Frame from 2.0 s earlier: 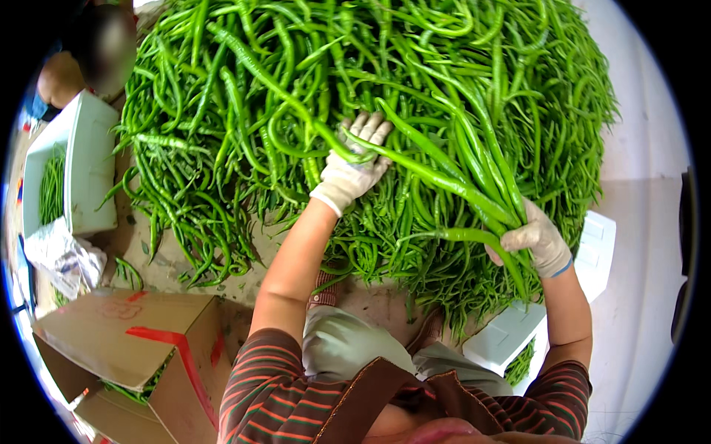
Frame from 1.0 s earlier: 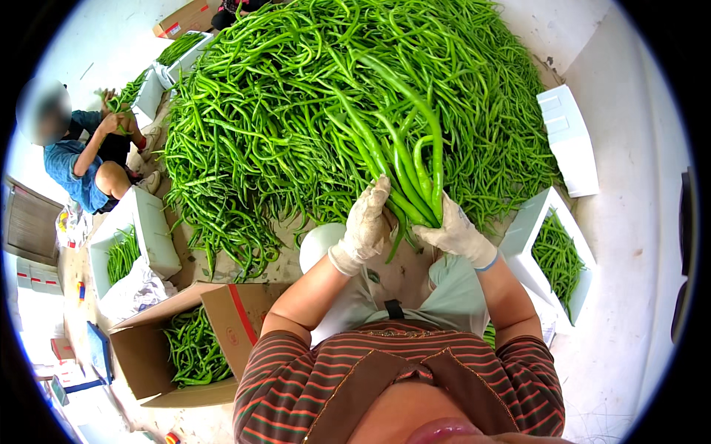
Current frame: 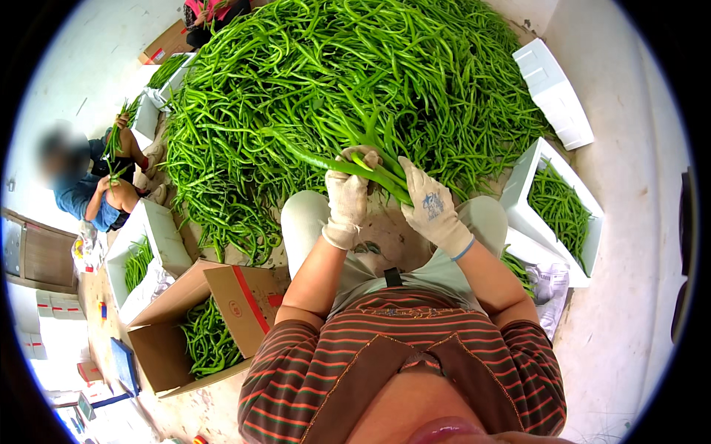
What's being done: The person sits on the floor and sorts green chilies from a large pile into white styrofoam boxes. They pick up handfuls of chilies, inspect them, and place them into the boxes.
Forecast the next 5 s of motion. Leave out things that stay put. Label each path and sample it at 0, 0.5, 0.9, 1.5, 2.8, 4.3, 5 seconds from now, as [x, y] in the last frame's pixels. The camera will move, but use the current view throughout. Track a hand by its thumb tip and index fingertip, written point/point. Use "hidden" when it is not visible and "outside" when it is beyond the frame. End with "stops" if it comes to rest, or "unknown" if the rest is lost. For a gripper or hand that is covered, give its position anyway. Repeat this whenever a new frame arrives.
bunch of long green chilies: [361, 164] [484, 170] [566, 309] [510, 325] [510, 293] [511, 285] [511, 285]
few small green chilies: hidden [298, 121] [339, 148] [367, 152] [350, 183] [360, 188] [335, 183]
left hand: [370, 154]/[370, 154] [248, 96]/[256, 94] [323, 117]/[335, 115] [345, 117]/[360, 118] [339, 146]/[352, 146] [335, 162]/[349, 162] [292, 163]/[306, 151]
right hand: [407, 202]/[405, 158] [482, 225]/[486, 189] [535, 344]/[547, 322] [507, 360]/[508, 338] [502, 307]/[500, 308] [468, 288]/[464, 286] [545, 285]/[539, 282]

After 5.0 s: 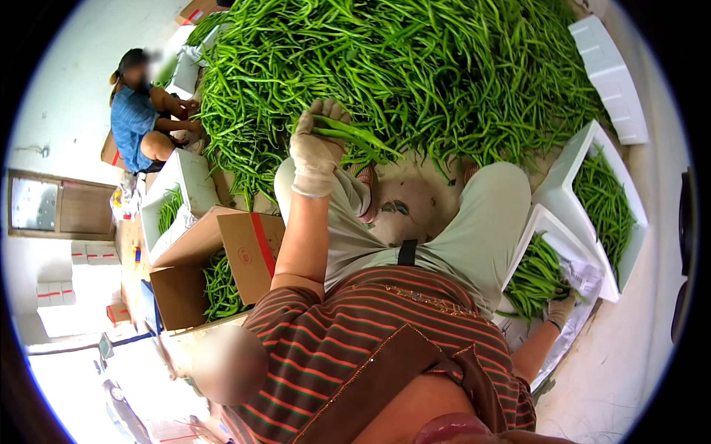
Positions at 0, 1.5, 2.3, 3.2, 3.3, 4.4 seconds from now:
left hand: [304, 111]/[319, 100] [329, 96]/[328, 96] [310, 83]/[316, 84] [306, 80]/[313, 80] [305, 80]/[311, 80] [314, 86]/[322, 88]
right hand: [573, 287]/[568, 281] [415, 81]/[413, 79] [337, 34]/[332, 25] [310, 74]/[317, 79] [310, 74]/[316, 79] [315, 78]/[320, 80]

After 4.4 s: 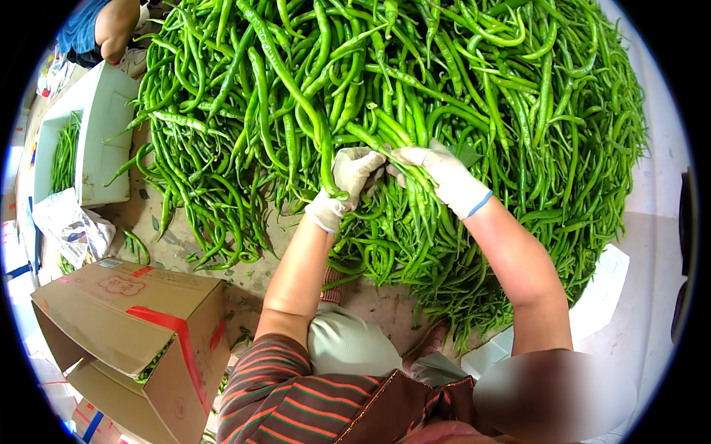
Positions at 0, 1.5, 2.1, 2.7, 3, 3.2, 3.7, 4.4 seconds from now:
bunch of long green chilies: [411, 150] [504, 159] [502, 169] [524, 204] [537, 237] [511, 282] [494, 365] outside
curved green chili: hidden hidden hidden [396, 94] [399, 129] [376, 184] [89, 366] hidden
left hand: [382, 155]/[388, 164] [422, 206]/[428, 204] [462, 175]/[460, 157] [411, 137]/[407, 127] [410, 142]/[414, 130] [375, 176]/[382, 159] [98, 371]/[85, 347] outside
right hand: [399, 151]/[397, 149] [529, 202]/[506, 201] [523, 218]/[499, 202] [540, 272]/[518, 249] [533, 305]/[519, 275] [507, 342]/[507, 299] [468, 405]/[494, 373] outside

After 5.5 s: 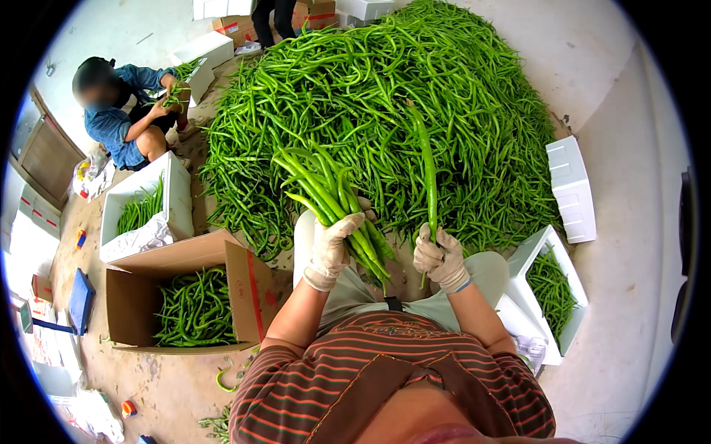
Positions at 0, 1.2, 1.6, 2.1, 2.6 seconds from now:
bunch of long green chilies: [333, 205] [345, 193] [394, 196] [398, 223] [406, 235]
left hand: [360, 220]/[355, 194] [374, 213]/[367, 198] [409, 227]/[396, 203] [413, 237]/[409, 222] [421, 245]/[414, 225]
right hand: [442, 228]/[425, 238] [338, 218]/[349, 175] [380, 207]/[385, 186] [405, 220]/[423, 203] [413, 221]/[415, 216]

